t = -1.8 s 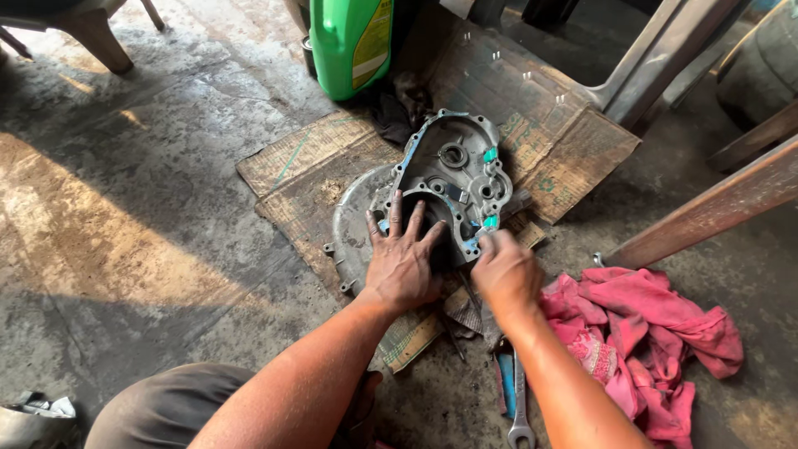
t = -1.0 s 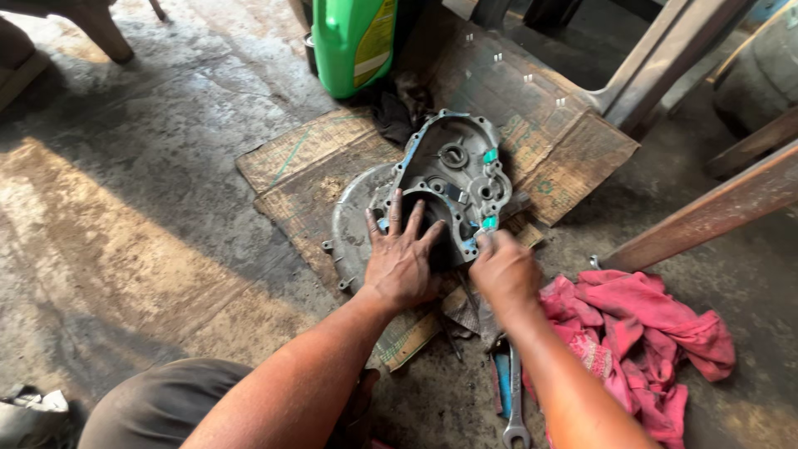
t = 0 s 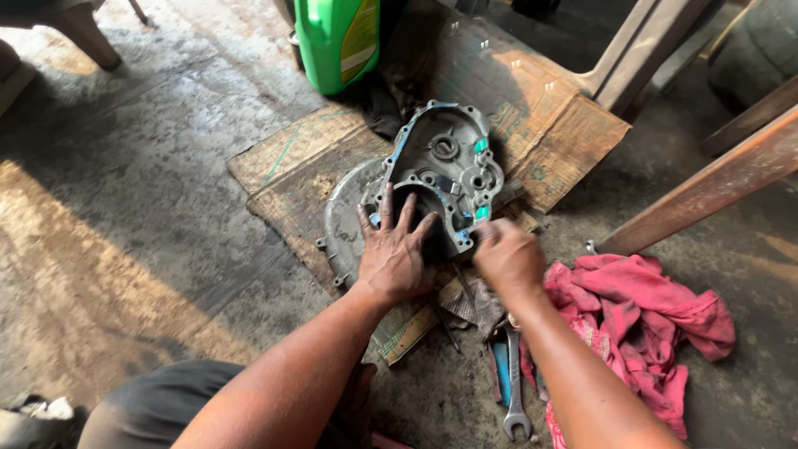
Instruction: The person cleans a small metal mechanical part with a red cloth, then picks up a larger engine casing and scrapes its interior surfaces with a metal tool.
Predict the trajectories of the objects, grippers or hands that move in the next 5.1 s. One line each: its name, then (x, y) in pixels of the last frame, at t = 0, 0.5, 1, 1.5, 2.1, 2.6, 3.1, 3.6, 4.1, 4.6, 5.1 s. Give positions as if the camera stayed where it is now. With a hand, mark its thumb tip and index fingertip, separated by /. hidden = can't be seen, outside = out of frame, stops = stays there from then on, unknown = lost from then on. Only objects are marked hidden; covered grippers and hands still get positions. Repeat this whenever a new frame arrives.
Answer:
small grey scraping tool: (478, 229) (477, 232) (481, 227) (475, 224) (481, 228) (470, 236) (482, 249) (473, 257) (470, 252) (469, 252) (491, 229)
right hand: (479, 225)/(484, 231) (477, 234)/(486, 236) (483, 225)/(490, 231) (476, 225)/(484, 229) (474, 227)/(482, 234) (464, 239)/(476, 239) (477, 252)/(482, 238) (466, 258)/(473, 248) (465, 249)/(472, 242) (462, 251)/(471, 244) (467, 235)/(473, 234)

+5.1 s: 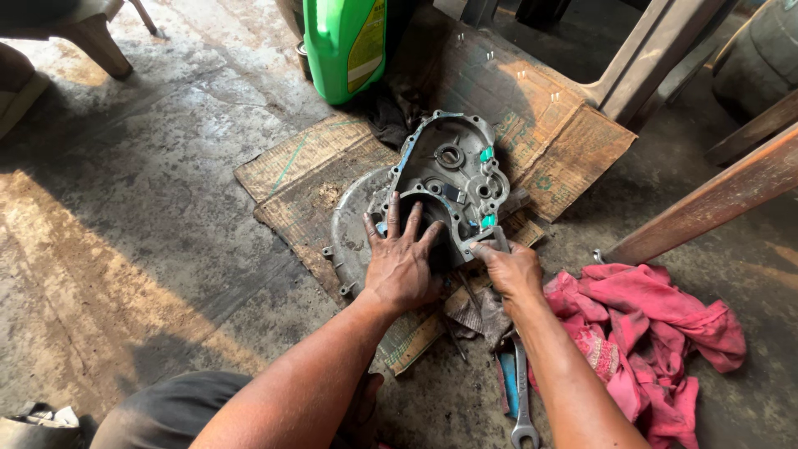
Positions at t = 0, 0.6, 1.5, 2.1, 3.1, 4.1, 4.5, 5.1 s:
small grey scraping tool: (499, 239) (534, 239) (472, 245) (496, 239) (467, 251) (516, 240) (478, 253) (484, 249)
right hand: (474, 246)/(481, 245) (520, 232)/(535, 258) (467, 248)/(474, 245) (508, 236)/(503, 224) (473, 249)/(471, 240) (501, 246)/(506, 233) (477, 248)/(483, 235) (482, 250)/(482, 242)

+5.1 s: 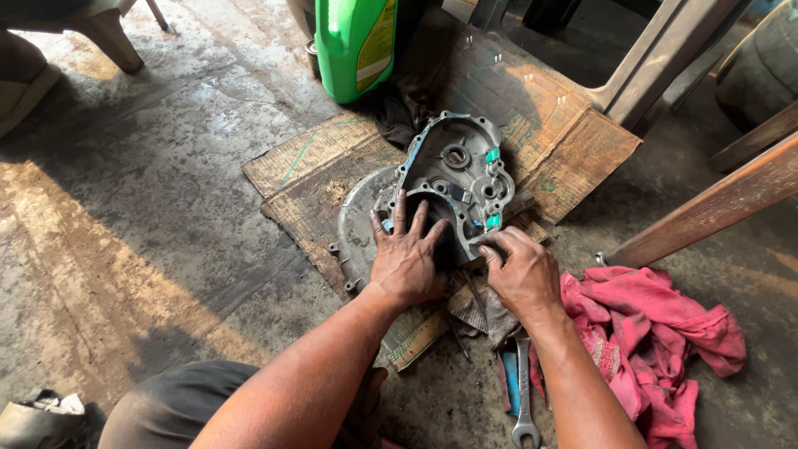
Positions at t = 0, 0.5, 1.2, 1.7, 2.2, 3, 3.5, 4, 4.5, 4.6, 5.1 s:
small grey scraping tool: (489, 247) (486, 246) (500, 242) (472, 232) (462, 215) (460, 206) (447, 198) (431, 211) (521, 214) (531, 234) (538, 246)
left hand: (443, 285)/(444, 220) (440, 281)/(445, 218) (443, 285)/(445, 218) (440, 245)/(391, 173) (442, 249)/(389, 176) (437, 251)/(389, 176) (440, 251)/(390, 174) (438, 263)/(390, 178) (433, 256)/(386, 178) (433, 247)/(387, 178) (406, 211)/(346, 175)
right hand: (486, 248)/(487, 240) (489, 253)/(487, 246) (494, 241)/(495, 233) (471, 238)/(472, 226) (467, 223)/(468, 209) (460, 216)/(454, 205) (453, 208)/(451, 198) (443, 215)/(428, 200) (501, 218)/(514, 213) (526, 239)/(525, 219) (452, 328)/(485, 279)

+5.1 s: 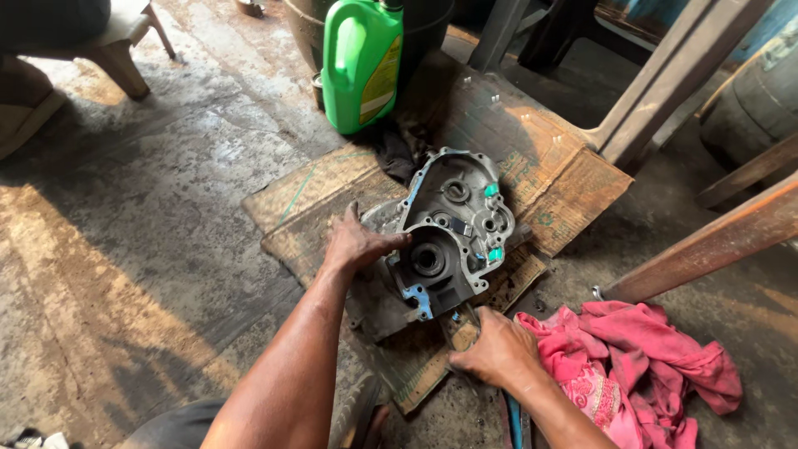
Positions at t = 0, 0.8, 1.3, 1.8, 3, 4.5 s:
grey metal engine casing: (431, 241) (452, 274) stops
small grey scraping tool: (536, 276) (547, 294) (526, 298) (481, 259) (451, 254) (460, 284)
left hand: (408, 240)/(349, 203) (422, 299)/(366, 283) (391, 280)/(370, 266) (428, 306)/(374, 217) (429, 305)/(372, 215) (412, 297)/(373, 216)
right hand: (452, 357)/(484, 308) (531, 336)/(540, 277) (526, 310)/(519, 278) (481, 264)/(484, 251) (447, 260)/(456, 246) (465, 292)/(469, 272)

